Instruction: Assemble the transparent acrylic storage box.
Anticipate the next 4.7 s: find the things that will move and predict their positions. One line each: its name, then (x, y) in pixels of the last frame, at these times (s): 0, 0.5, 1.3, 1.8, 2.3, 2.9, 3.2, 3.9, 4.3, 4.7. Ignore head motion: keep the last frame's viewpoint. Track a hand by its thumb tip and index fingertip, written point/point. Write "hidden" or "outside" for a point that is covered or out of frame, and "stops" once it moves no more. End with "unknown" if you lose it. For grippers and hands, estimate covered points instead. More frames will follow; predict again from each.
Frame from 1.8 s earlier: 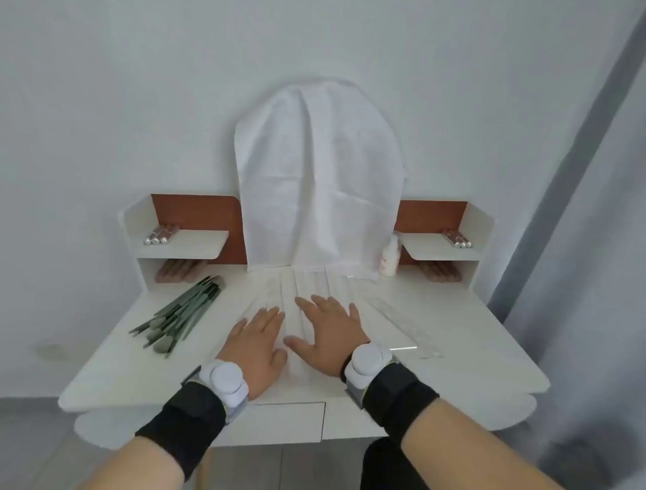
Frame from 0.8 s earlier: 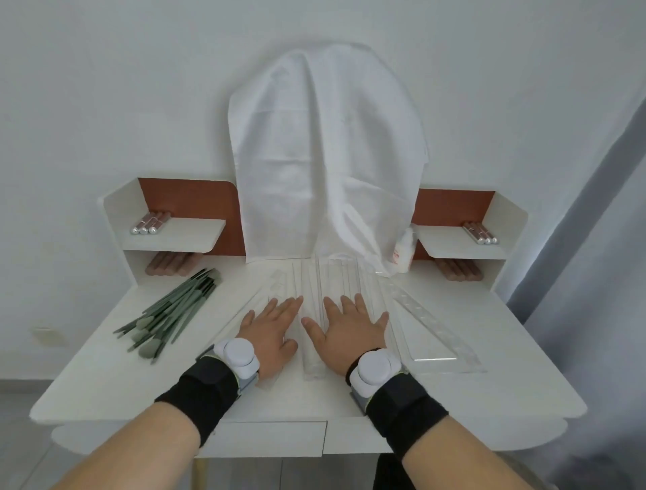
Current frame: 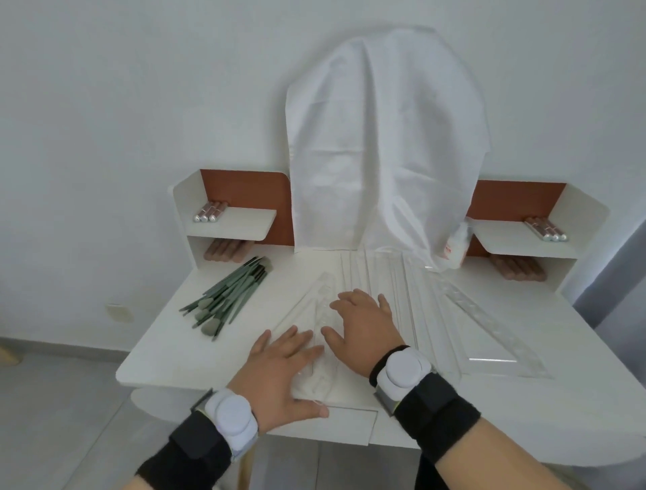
clear triangular acrylic side panel: (311, 331) (302, 301) (319, 236) (335, 260) (323, 273) (320, 283) (327, 279) (311, 301) (306, 323) (307, 342)
long clear acrylic shelf tray: (420, 308) (420, 308) (420, 308) (420, 308) (420, 308) (424, 305) (425, 298) (435, 278) (420, 257) (399, 258)
left hand: (329, 410)/(325, 340) (288, 315)/(300, 297) (309, 257)/(281, 217) (349, 329)/(336, 272) (314, 336)/(321, 299) (318, 333)/(312, 289) (322, 314)/(307, 287) (328, 278)/(312, 277) (316, 262)/(316, 266) (321, 261)/(325, 262)
right hand: (325, 325)/(330, 299) (332, 296)/(317, 275) (341, 247)/(353, 247) (318, 261)/(343, 276) (340, 278)/(351, 292) (391, 296)/(402, 278) (392, 292)/(415, 280) (400, 268)/(405, 260) (387, 269)/(379, 249) (360, 269)/(351, 252)

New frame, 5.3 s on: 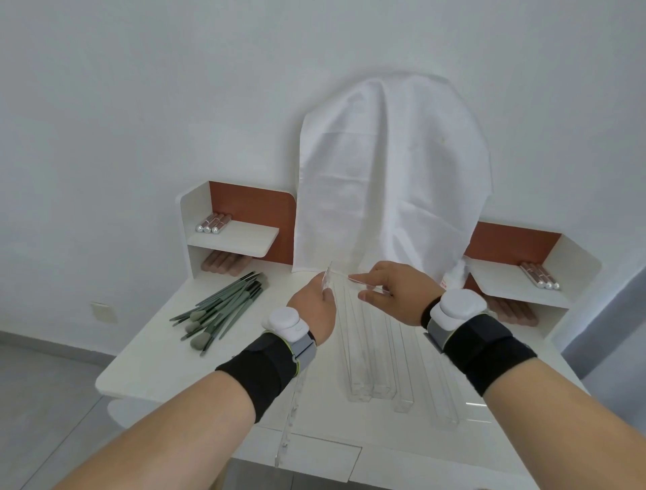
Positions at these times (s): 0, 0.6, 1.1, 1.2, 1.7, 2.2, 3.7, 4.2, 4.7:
clear triangular acrylic side panel: (301, 376) (301, 379) (301, 376) (301, 378) (301, 377) (303, 372) (306, 364) stops
clear triangular acrylic side panel: (474, 402) (474, 402) (474, 402) (474, 402) (474, 402) (474, 402) (524, 381) (539, 390) (513, 388)
long clear acrylic shelf tray: (399, 288) (408, 286) (406, 289) (409, 291) (424, 295) (427, 291) (424, 289) (415, 286) (422, 289)
left hand: (323, 284)/(323, 267) (324, 285)/(326, 268) (325, 287)/(323, 263) (325, 287)/(323, 264) (357, 287)/(359, 248) (359, 281)/(360, 256) (352, 283)/(355, 262) (341, 283)/(345, 271) (351, 285)/(354, 273)
right hand: (361, 287)/(349, 273) (365, 283)/(351, 272) (363, 290)/(348, 277) (363, 292)/(348, 276) (363, 293)/(348, 278) (521, 289)/(512, 299) (497, 353)/(507, 353) (514, 345)/(511, 334) (490, 316)/(482, 312)

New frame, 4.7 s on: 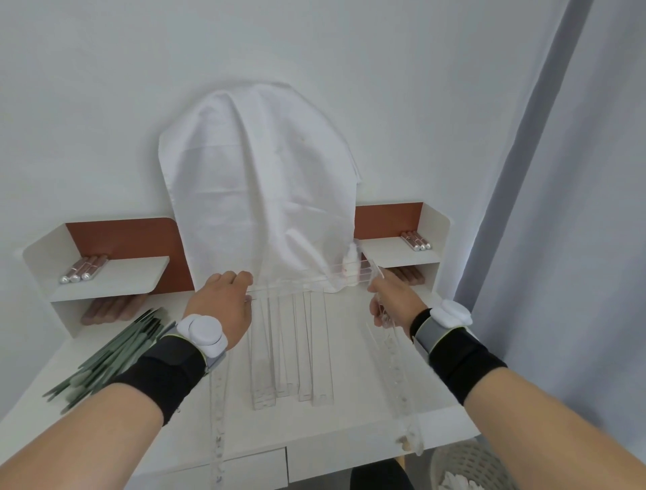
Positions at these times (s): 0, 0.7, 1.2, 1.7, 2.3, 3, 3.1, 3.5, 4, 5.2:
clear triangular acrylic side panel: (218, 386) (218, 385) (219, 384) (222, 385) (210, 368) (209, 346) (209, 347) (208, 345) (212, 327) (212, 327)
clear triangular acrylic side panel: (389, 343) (386, 346) (386, 348) (394, 345) (375, 327) (364, 318) (364, 320) (360, 293) stops
long clear acrylic shelf tray: (311, 280) (313, 281) (314, 280) (313, 280) (284, 274) (282, 261) stops
long clear acrylic shelf tray: (320, 347) (320, 347) (320, 347) (320, 347) (320, 347) (320, 347) (320, 347) (320, 347) (301, 338) (309, 342)
left hand: (246, 294)/(249, 282) (248, 293)/(251, 279) (250, 292)/(253, 279) (249, 295)/(251, 270) (217, 298)/(204, 260) (217, 281)/(207, 247) (217, 281)/(206, 247) (220, 297)/(200, 267) (217, 347)/(191, 324) (268, 352)/(245, 332)
right hand: (372, 287)/(367, 285) (383, 249)/(360, 281) (378, 253)/(362, 282) (376, 262)/(371, 277) (357, 247)/(354, 262) (346, 236)/(349, 246) (345, 236)/(349, 248) (284, 273)/(293, 271) (247, 328)/(285, 308) (292, 328)/(310, 328)

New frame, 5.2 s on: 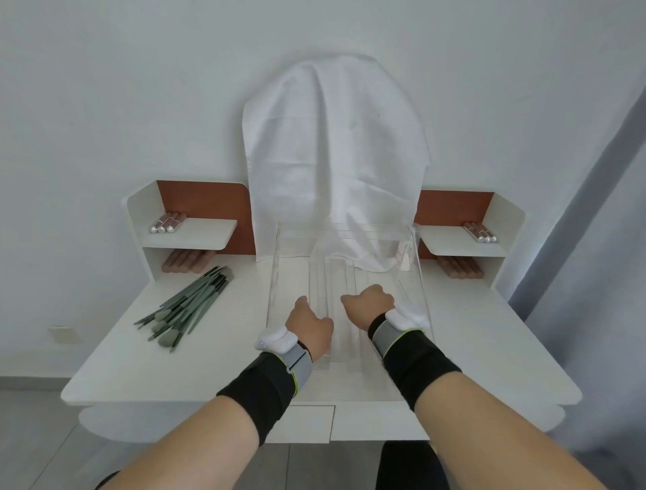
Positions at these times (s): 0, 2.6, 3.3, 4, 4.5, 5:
long clear acrylic shelf tray: (368, 313) (522, 360) (552, 360) (511, 317) (354, 281) (352, 317)
long clear acrylic shelf tray: (351, 318) (503, 343) (507, 334) stops
bunch of clear acrylic shelf trays: (328, 313) (480, 336) (484, 336) (467, 316) stops
left hand: (324, 318)/(303, 298) (464, 335)/(465, 342) (484, 309)/(468, 295) (457, 301)/(446, 283) (269, 282)/(273, 270) (260, 310)/(267, 317)
right hand: (347, 300)/(363, 304) (517, 327)/(515, 329) (544, 327)/(543, 331) (506, 298)/(502, 304) (324, 284)/(326, 271) (310, 323)/(307, 304)

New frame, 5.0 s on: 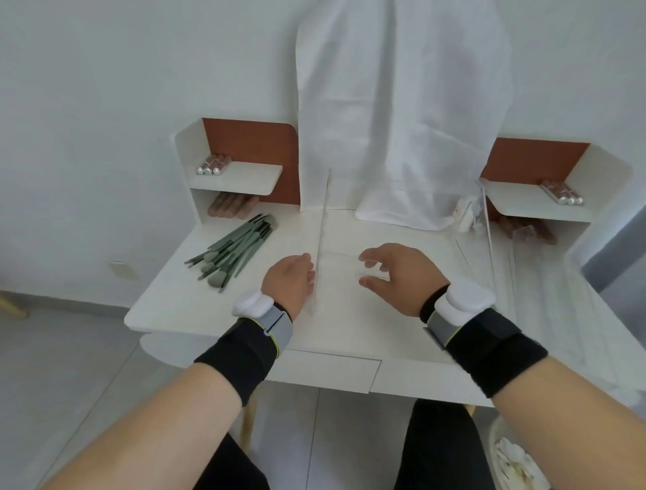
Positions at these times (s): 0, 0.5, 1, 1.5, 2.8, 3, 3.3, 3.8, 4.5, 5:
clear triangular acrylic side panel: (320, 237) (322, 236) (321, 235) (322, 229) (301, 233) stops
clear triangular acrylic side panel: (479, 253) (479, 253) (479, 253) (479, 253) (459, 251) (455, 247) (456, 248) (456, 246) stops
long clear acrylic shelf tray: (404, 275) (400, 301) (393, 305) (395, 304) (369, 289) (371, 291) (375, 292) (372, 290) stops
left hand: (308, 259)/(314, 267) (321, 260)/(316, 261) (320, 263)/(313, 261) (319, 265)/(318, 251) (435, 312)/(420, 265) (465, 322)/(442, 272) (471, 317)/(439, 275) (451, 305)/(440, 279) (461, 312)/(445, 289) (458, 312)/(442, 291)
right hand: (361, 276)/(357, 256) (359, 302)/(345, 276) (356, 308)/(340, 281) (355, 308)/(339, 280) (467, 256)/(468, 272) (461, 267)/(465, 289) (459, 270)/(457, 281) (460, 275)/(460, 286) (460, 272)/(462, 286) (463, 273)/(470, 285)

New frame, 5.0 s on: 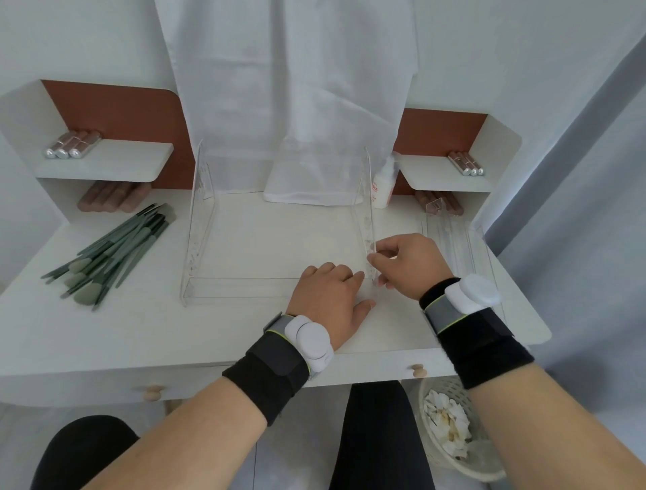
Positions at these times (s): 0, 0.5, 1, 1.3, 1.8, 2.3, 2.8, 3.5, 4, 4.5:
long clear acrylic shelf tray: (481, 259) (481, 259) (481, 259) (481, 259) (481, 259) (481, 259) (514, 281) (430, 233) (264, 230) (252, 257)
left hand: (373, 297)/(359, 275) (362, 298)/(353, 266) (190, 268)/(187, 281) (189, 271)/(187, 260) (188, 276)/(188, 261) (309, 257)/(303, 228) (480, 303)/(469, 276) (387, 245)/(381, 202) (209, 262)/(154, 209) (188, 279)/(179, 246)
right hand: (377, 255)/(385, 266) (364, 269)/(360, 258) (363, 268)/(365, 273) (363, 268)/(366, 270) (370, 268)/(371, 286) (445, 258)/(444, 251) (498, 287)/(483, 290) (444, 242)/(432, 232) (286, 251)/(280, 228) (282, 268)/(267, 242)

